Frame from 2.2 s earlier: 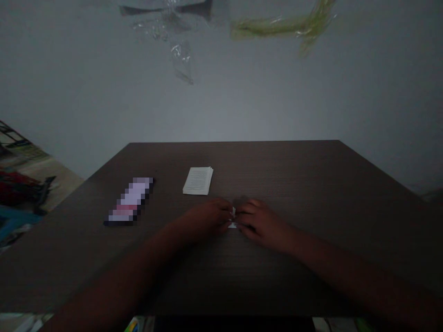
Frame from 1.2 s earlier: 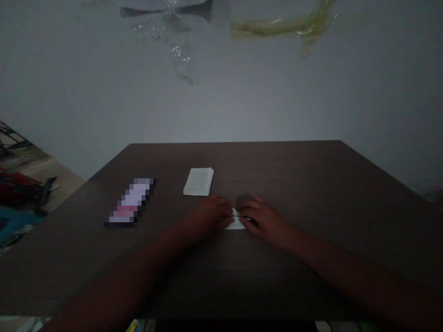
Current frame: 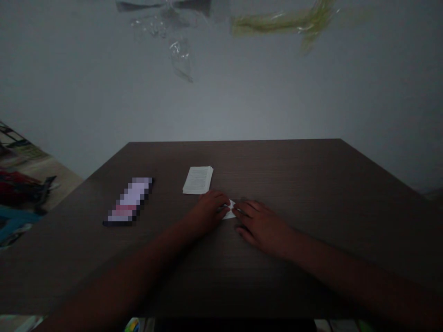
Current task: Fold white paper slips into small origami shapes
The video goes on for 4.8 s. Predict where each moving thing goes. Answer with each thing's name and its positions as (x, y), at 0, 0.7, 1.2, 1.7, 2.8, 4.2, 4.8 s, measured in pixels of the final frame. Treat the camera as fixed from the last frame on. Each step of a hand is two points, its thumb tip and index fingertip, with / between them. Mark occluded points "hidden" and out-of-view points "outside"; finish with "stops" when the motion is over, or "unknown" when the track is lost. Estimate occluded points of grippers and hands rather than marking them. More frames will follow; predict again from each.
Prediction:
folded white paper slip: (230, 210) (229, 210) (235, 211) (237, 210) (242, 218) stops
left hand: (224, 208)/(229, 208) (218, 209)/(227, 207) (221, 213)/(231, 211) (225, 225)/(232, 221) (232, 225)/(239, 222) (228, 224)/(237, 219) (230, 223)/(236, 216)
right hand: (235, 228)/(227, 214) (235, 229)/(228, 214) (241, 223)/(232, 209) (243, 220)/(233, 214) (242, 213)/(236, 204) (246, 199)/(249, 193) (241, 210)/(242, 207)

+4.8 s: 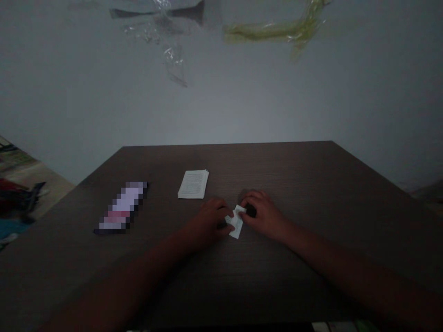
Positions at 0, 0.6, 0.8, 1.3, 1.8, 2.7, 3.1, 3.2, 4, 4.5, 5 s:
folded white paper slip: (236, 221) (237, 216) (245, 193) (233, 214) (233, 212) (233, 212) (233, 211) (233, 212) (234, 211) (229, 209) (227, 210)
left hand: (227, 227)/(233, 220) (228, 225)/(238, 202) (226, 217)/(232, 192) (225, 226)/(236, 218) (227, 223)/(229, 218) (226, 220)/(231, 216) (223, 217)/(228, 221) (222, 219)/(228, 222) (223, 217)/(234, 217) (223, 215)/(225, 214) (220, 211)/(225, 213)
right hand: (238, 214)/(238, 210) (241, 205)/(243, 206) (248, 200)/(246, 205) (235, 229)/(229, 226) (235, 225)/(231, 221) (234, 223)/(231, 219) (235, 214)/(235, 217) (236, 213)/(236, 217) (238, 209)/(237, 211) (234, 228)/(221, 219) (231, 237)/(220, 220)

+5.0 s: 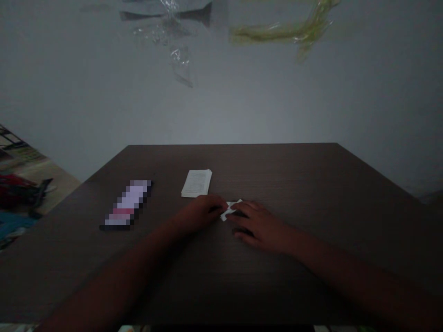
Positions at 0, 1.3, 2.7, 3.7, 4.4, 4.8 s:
left hand: (222, 210)/(227, 213) (221, 219)/(227, 217) (225, 217)/(227, 217) (219, 220)/(229, 215) (227, 219)/(234, 214) (230, 219)/(238, 219)
right hand: (233, 236)/(222, 220) (229, 240)/(219, 222) (235, 235)/(225, 216) (241, 213)/(236, 203) (243, 210)/(240, 211) (241, 210)/(240, 211)

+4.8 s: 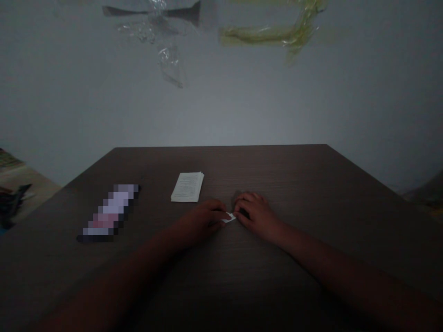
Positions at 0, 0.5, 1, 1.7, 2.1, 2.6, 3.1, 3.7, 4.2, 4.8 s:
left hand: (222, 223)/(231, 223) (221, 224)/(228, 226) (222, 234)/(224, 238) (225, 229)/(225, 231) (224, 232)/(227, 231) (223, 235)/(229, 235) (223, 231)/(231, 217) (225, 230)/(234, 221) stops
right hand: (234, 213)/(233, 215) (234, 213)/(234, 214) (235, 210)/(235, 211) (232, 218)/(236, 213) (235, 211)/(242, 210) (235, 204)/(241, 206) (230, 225)/(230, 225) (226, 230)/(228, 222) (225, 235)/(228, 222) (225, 235)/(229, 223)

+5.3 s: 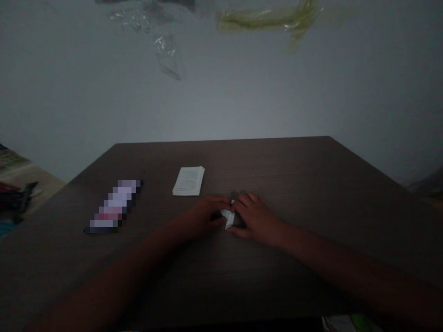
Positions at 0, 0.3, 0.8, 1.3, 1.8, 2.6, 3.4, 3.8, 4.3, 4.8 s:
left hand: (223, 220)/(234, 214) (224, 221)/(235, 214) (227, 227)/(235, 213) (226, 226)/(235, 211) (223, 221)/(230, 218) (221, 216)/(226, 220) (227, 214)/(219, 221) (229, 214)/(210, 226) (225, 213)/(210, 213) (224, 217)/(222, 226)
right hand: (226, 230)/(228, 213) (229, 230)/(229, 214) (232, 215)/(233, 212) (235, 199)/(241, 201) (235, 213)/(230, 212) (232, 216)/(234, 219) (232, 216)/(234, 221) (232, 217)/(237, 222) (231, 215)/(239, 221) (230, 219)/(235, 222)

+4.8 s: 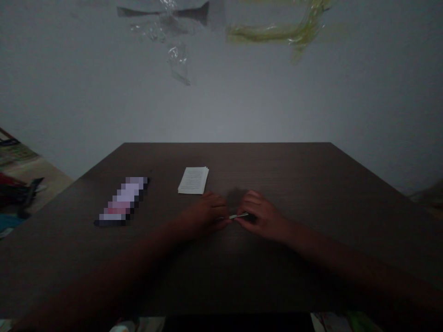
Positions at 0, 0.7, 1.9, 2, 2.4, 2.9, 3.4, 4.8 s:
left hand: (226, 215)/(224, 224) (227, 214)/(222, 223) (225, 218)/(230, 208) (225, 219)/(231, 206) (222, 218)/(229, 215) (222, 216)/(229, 208) (223, 216)/(226, 210) (225, 213)/(226, 215)
right hand: (232, 218)/(237, 220) (240, 220)/(240, 223) (236, 217)/(234, 219) (236, 217)/(235, 219) (236, 216)/(233, 214) (238, 213)/(232, 210) (235, 214)/(233, 209) (235, 214)/(236, 215)

